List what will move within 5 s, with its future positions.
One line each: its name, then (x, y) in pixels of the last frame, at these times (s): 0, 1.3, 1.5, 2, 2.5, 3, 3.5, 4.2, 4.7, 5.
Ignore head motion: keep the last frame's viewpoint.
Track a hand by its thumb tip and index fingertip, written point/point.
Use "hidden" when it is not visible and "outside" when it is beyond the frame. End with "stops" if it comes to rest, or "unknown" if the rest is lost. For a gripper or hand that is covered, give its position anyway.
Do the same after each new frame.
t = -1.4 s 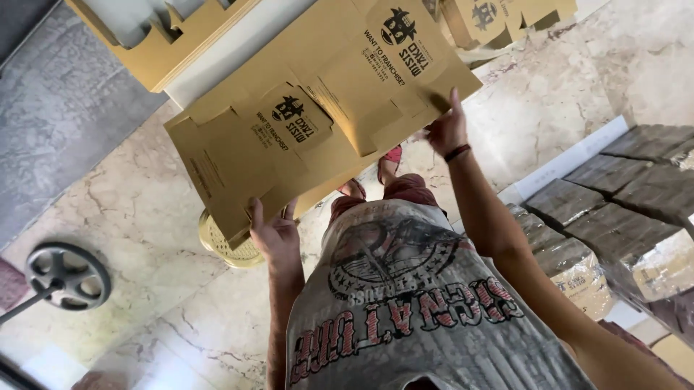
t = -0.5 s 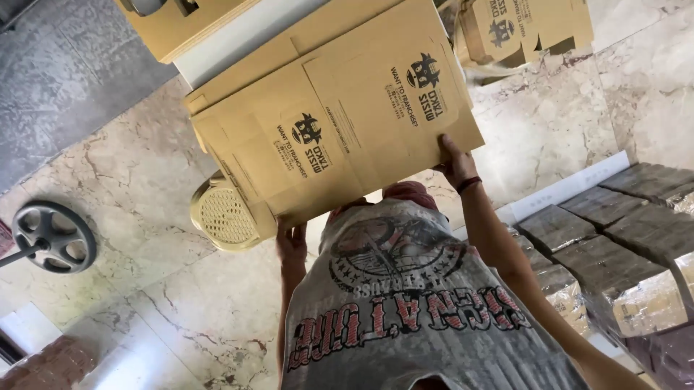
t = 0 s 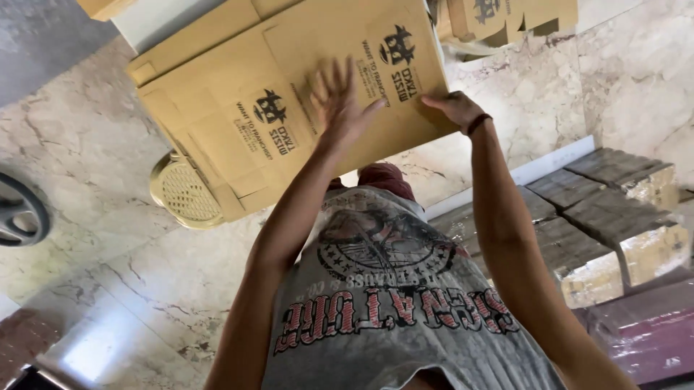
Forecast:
bunch of printed die-cut cardboard sheets: (304, 108) (302, 79) (305, 83) (301, 89) (313, 88) (311, 109) stops
left hand: (388, 102)/(347, 60) (389, 88)/(398, 40) (390, 85)/(398, 41) (392, 83)/(394, 43) (282, 32)/(267, 9) (332, 148)/(365, 89) (336, 149)/(365, 88) (354, 136)/(383, 92) (387, 123)/(387, 67) (379, 122)/(387, 60)
right hand: (420, 100)/(429, 102) outside/(399, 8) outside/(388, 14) (453, 12)/(468, 0) (338, 163)/(335, 167) (333, 166)/(329, 178) (339, 163)/(336, 172) (375, 145)/(366, 160) (380, 129)/(379, 147) (381, 124)/(379, 149)

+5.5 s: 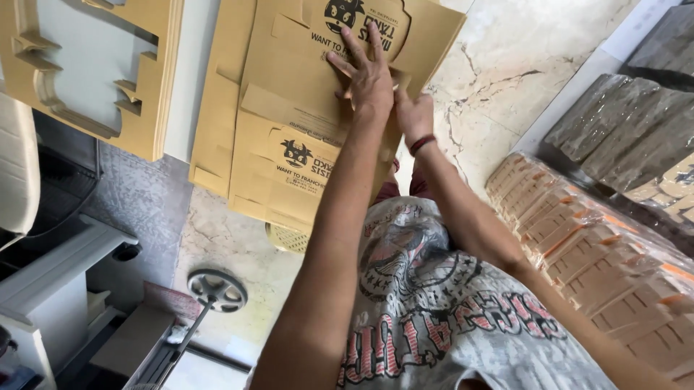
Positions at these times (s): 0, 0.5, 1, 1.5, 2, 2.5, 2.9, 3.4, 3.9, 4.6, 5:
bunch of printed die-cut cardboard sheets: (327, 117) (329, 122) (336, 122) (325, 134) (314, 145) (316, 151) (308, 161) (314, 149) (320, 137) stops
left hand: (379, 88)/(368, 32) (351, 92)/(371, 40) (252, 166)/(230, 160) (249, 184)/(238, 170) (328, 226)/(307, 183) (333, 223)/(310, 178) (314, 217)/(311, 179) (329, 213)/(321, 169) (334, 192)/(320, 155) (349, 186)/(325, 147) (356, 197)/(322, 154)
right hand: (397, 98)/(402, 114) (416, 91)/(415, 98) (367, 204)/(378, 198) (337, 250)/(345, 248) (337, 251)/(341, 245) (340, 247)/(338, 257) (334, 259)/(330, 275) (347, 227)/(347, 226) (358, 201)/(368, 192) (355, 203)/(358, 197) (350, 208)/(352, 203)

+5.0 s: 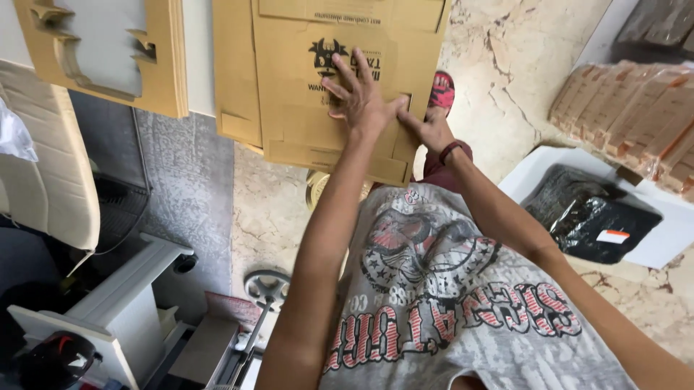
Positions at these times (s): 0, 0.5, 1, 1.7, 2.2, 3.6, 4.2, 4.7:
bunch of printed die-cut cardboard sheets: (349, 24) (348, 26) (349, 27) (353, 26) (349, 15) (417, 109) (343, 40) (334, 15)
left hand: (404, 102)/(354, 50) (389, 111)/(369, 61) (390, 98)/(365, 43) (374, 110)/(382, 59) (353, 74)/(359, 61) (318, 165)/(322, 145) (399, 139)/(403, 126) (442, 90)/(437, 74)
right hand: (400, 112)/(400, 111) (402, 107)/(396, 107) (400, 104)/(399, 108) (412, 62)/(407, 73) (411, 58)/(415, 79) (526, 94)/(525, 79) (257, 6)/outside outside

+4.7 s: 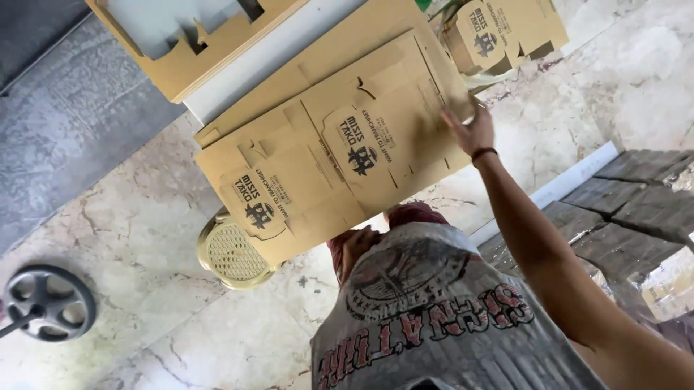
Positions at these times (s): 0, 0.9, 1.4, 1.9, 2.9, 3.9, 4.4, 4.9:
bunch of printed die-cut cardboard sheets: (336, 149) (331, 152) (330, 158) (329, 152) (349, 134) (338, 143) (334, 138) (325, 146)
stack of hollow cardboard offcut frames: (206, 16) (206, 16) outside (199, 0) (166, 44) stops
left hand: (367, 237)/(371, 226) (348, 81)/(345, 40) outside unknown
right hand: (434, 114)/(457, 97) (454, 135)/(456, 135) (455, 132)/(453, 137) (457, 133)/(456, 137) (460, 131)/(476, 141) (405, 160)/(397, 163) (403, 160)/(401, 157) (394, 159)/(394, 167)

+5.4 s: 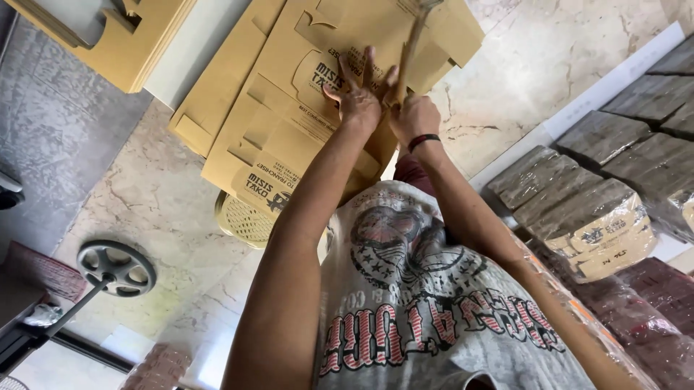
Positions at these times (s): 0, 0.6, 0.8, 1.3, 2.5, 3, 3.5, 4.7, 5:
bunch of printed die-cut cardboard sheets: (320, 103) (328, 101) (320, 103) (327, 104) (331, 101) (321, 100) (321, 105) (308, 117) (310, 124)
bunch of cut-out cardboard box blanks: hidden hidden hidden hidden hidden hidden hidden (386, 29) (412, 27)
left hand: (377, 101)/(397, 69) (367, 94)/(394, 58) (372, 95)/(386, 50) (373, 92)/(383, 49) (331, 97)/(361, 55) (419, 110)/(401, 52) (452, 99)/(444, 51) (445, 123)/(430, 76) (444, 125)/(429, 77)
right hand: (397, 104)/(400, 115) (411, 105)/(417, 116) (406, 103)/(414, 121) (406, 120)/(407, 122) (379, 150)/(378, 152) (477, 56)/(479, 63) (473, 43)/(480, 16) (436, 12)/(446, 11) (466, 6)/outside

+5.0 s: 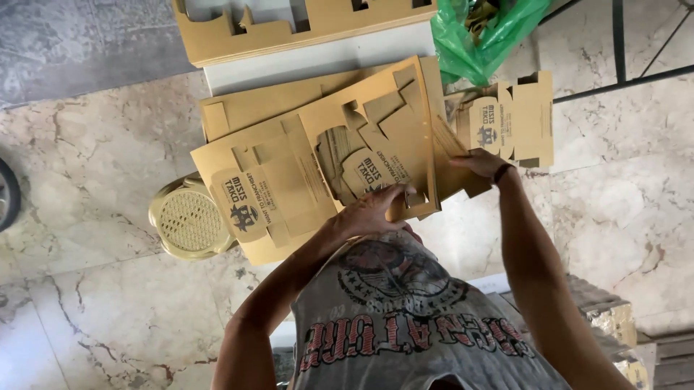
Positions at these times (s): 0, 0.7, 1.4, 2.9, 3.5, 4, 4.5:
bunch of printed die-cut cardboard sheets: (309, 168) (331, 152) (331, 152) (331, 152) (331, 152) (334, 164) (336, 164)
bunch of cut-out cardboard box blanks: (412, 154) (606, 200) (545, 126) (522, 117) stops
left hand: (409, 220)/(415, 185) (484, 226)/(470, 194) (514, 139)/(507, 133) (485, 121)/(472, 100) (325, 263)/(315, 258) (246, 244)/(245, 235) (256, 261)/(246, 248)
right hand: (450, 163)/(457, 162) (613, 228)/(616, 227) (580, 154)/(584, 156) (507, 173)/(507, 169) (442, 197)/(427, 202) (375, 200)/(369, 202) (371, 204)/(379, 204)

